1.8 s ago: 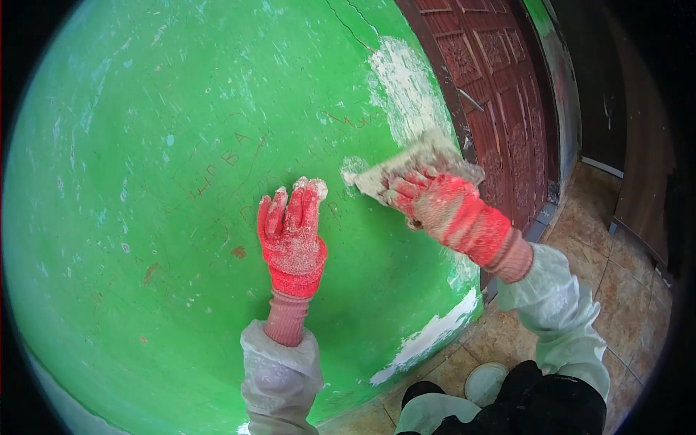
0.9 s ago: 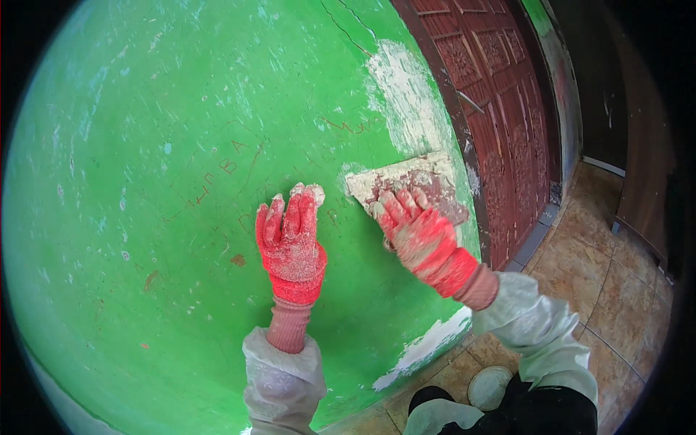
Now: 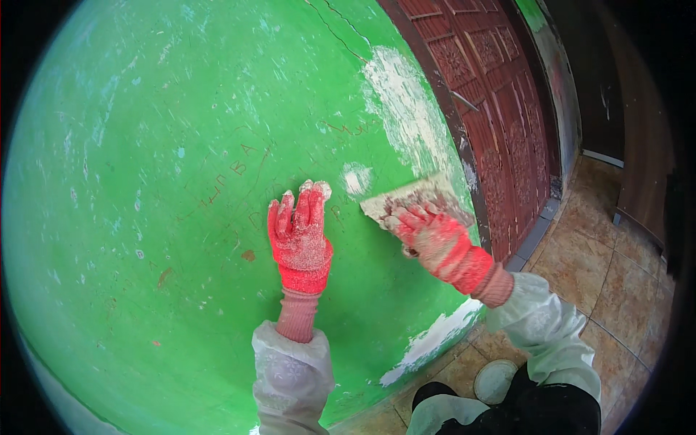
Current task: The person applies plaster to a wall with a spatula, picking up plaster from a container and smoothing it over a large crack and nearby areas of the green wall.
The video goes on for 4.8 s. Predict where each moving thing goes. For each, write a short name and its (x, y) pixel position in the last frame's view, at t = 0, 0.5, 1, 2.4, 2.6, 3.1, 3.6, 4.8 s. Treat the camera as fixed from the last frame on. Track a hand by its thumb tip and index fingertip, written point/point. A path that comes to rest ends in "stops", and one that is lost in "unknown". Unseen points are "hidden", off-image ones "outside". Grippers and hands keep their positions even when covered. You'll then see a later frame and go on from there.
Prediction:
wide plaster-covered metal spatula: (418, 201) (402, 217) (460, 247) (513, 380) (518, 374) (525, 384) (523, 384) (511, 375)
left hand: (306, 227)/(317, 192) (306, 226)/(316, 192) (310, 225)/(322, 185) (497, 381)/(497, 368) (487, 370)/(484, 359) (489, 344)/(488, 340) (498, 368)/(501, 359) (492, 380)/(495, 370)
right hand: (407, 243)/(395, 220) (395, 252)/(377, 225) (493, 264)/(493, 265) (516, 369)/(519, 369) (521, 362)/(526, 362) (533, 374)/(534, 374) (530, 377)/(530, 376) (511, 364)/(517, 358)

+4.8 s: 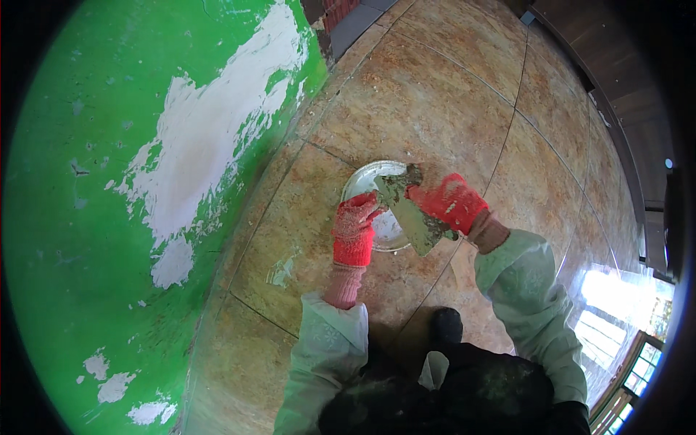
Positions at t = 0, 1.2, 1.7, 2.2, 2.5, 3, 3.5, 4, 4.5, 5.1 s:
wide plaster-covered metal spatula: (414, 211) (405, 210) (400, 216) (407, 208) (402, 209) (384, 194) (437, 203) (447, 203) (429, 214) outside
left hand: (373, 216)/(372, 197) (379, 193)/(381, 201) (377, 204)/(376, 200) (379, 202)/(377, 199) (383, 201)/(378, 192) (382, 214)/(380, 197) (378, 215)/(373, 200) (392, 196)/(389, 173) (400, 191)/(394, 168) unknown
right hand: (410, 190)/(415, 175) (404, 197)/(407, 186) (394, 193)/(397, 185) (399, 192)/(403, 181) (393, 191)/(399, 184) (386, 198)/(390, 193) (429, 181)/(437, 172) (452, 178)/(455, 177) (444, 199)/(441, 197) outside

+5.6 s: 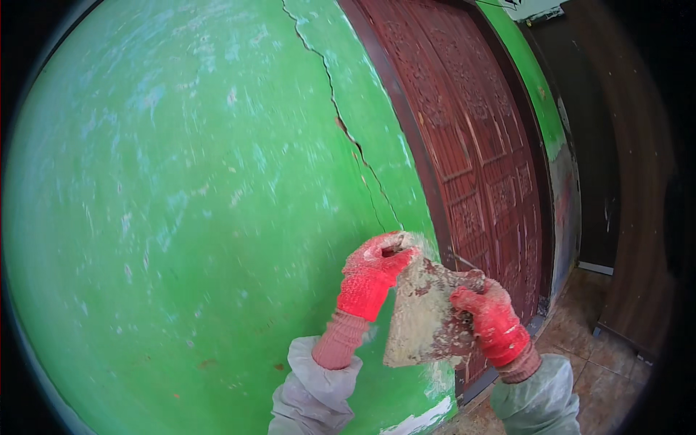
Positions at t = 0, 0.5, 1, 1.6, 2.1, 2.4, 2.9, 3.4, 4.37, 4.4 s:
wide plaster-covered metal spatula: (428, 312) (372, 212) (438, 251) (427, 173) (380, 139) (368, 135) (366, 140) (366, 145) (381, 142) (380, 142)
left hand: (413, 251)/(405, 240) (339, 140)/(331, 143) (338, 145)/(331, 140) (325, 154)/(331, 135) (325, 143)/(334, 132) (328, 142)/(337, 131) (310, 124)/(320, 106) (363, 140)/(381, 124) stops
right hand: (459, 294)/(454, 288) (399, 191)/(401, 197) (464, 230)/(464, 234) (440, 183)/(442, 171) (362, 176)/(368, 133) (350, 169)/(356, 128) (332, 173)/(340, 137) (315, 181)/(333, 163) (343, 184)/(356, 160) (344, 184)/(356, 161)

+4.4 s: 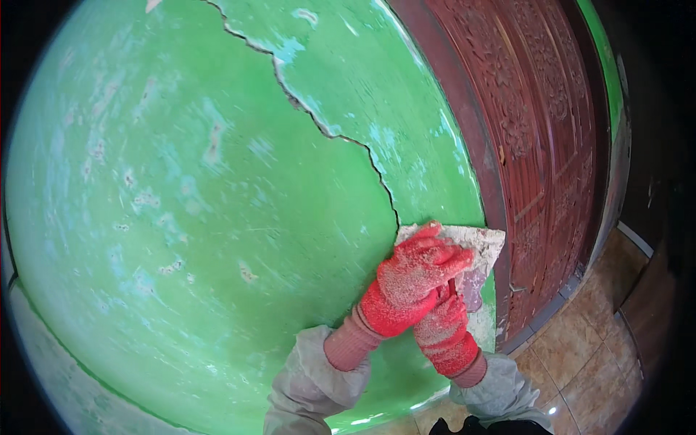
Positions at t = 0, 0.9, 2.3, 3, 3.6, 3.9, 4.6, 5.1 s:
wide plaster-covered metal spatula: (459, 256) (464, 260) (442, 263) (442, 301) (463, 277) (479, 263) (486, 246) (484, 237)
left hand: (438, 281)/(468, 256) (407, 298)/(437, 269) (365, 319)/(378, 302) (370, 309)/(382, 296) (391, 298)/(406, 272) (403, 297)/(423, 265) (412, 296)/(420, 263) (401, 291)/(391, 270)
right hand: (412, 296)/(426, 271) (412, 280)/(422, 252) (433, 304)/(428, 266) (456, 319)/(457, 288) (427, 317)/(427, 279) (434, 317)/(431, 282) (446, 306)/(440, 281) (451, 299)/(437, 273)

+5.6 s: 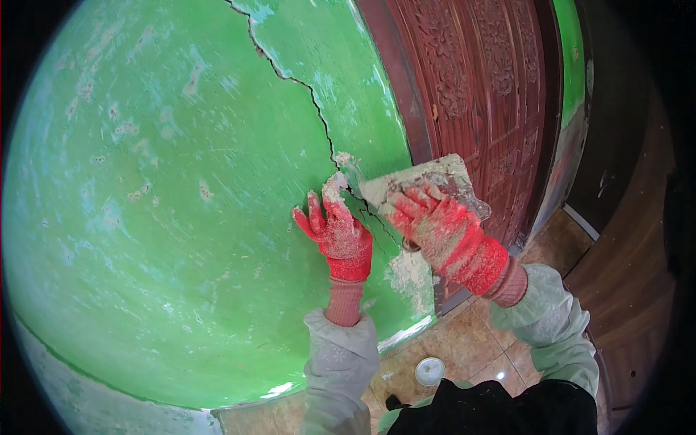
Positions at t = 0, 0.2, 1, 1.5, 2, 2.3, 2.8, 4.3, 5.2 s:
wide plaster-covered metal spatula: (426, 188) (412, 177) (376, 178) (400, 181) (404, 187) (384, 208) (359, 214) (403, 204) (397, 185)
left hand: (345, 215)/(332, 192) (345, 213)/(332, 191) (331, 220)/(318, 198) (334, 218)/(327, 196) (337, 232)/(329, 210) (328, 234)/(320, 212) (321, 214)/(309, 182) (339, 234)/(345, 207) (358, 297)/(360, 286)
right hand: (406, 237)/(393, 209) (400, 216)/(383, 190) (395, 194)/(366, 179) (380, 224)/(366, 203) (382, 225)/(371, 204) (380, 249)/(371, 219) (330, 247)/(338, 212) (365, 241)/(364, 220) (374, 227)/(366, 206)

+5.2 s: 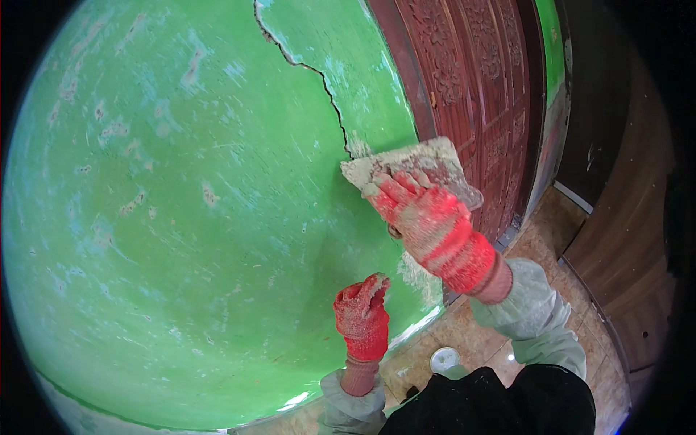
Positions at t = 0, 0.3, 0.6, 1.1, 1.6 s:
wide plaster-covered metal spatula: (413, 172) (429, 194) (434, 193) (438, 250) (475, 377)
left hand: (379, 294)/(382, 281) (375, 301)/(376, 294) (372, 310)/(372, 300) (373, 331)/(372, 322) (405, 394)/(400, 391)
right hand: (394, 217)/(383, 196) (408, 229)/(397, 208) (414, 227)/(401, 207) (442, 272)/(429, 254) (488, 372)/(486, 369)

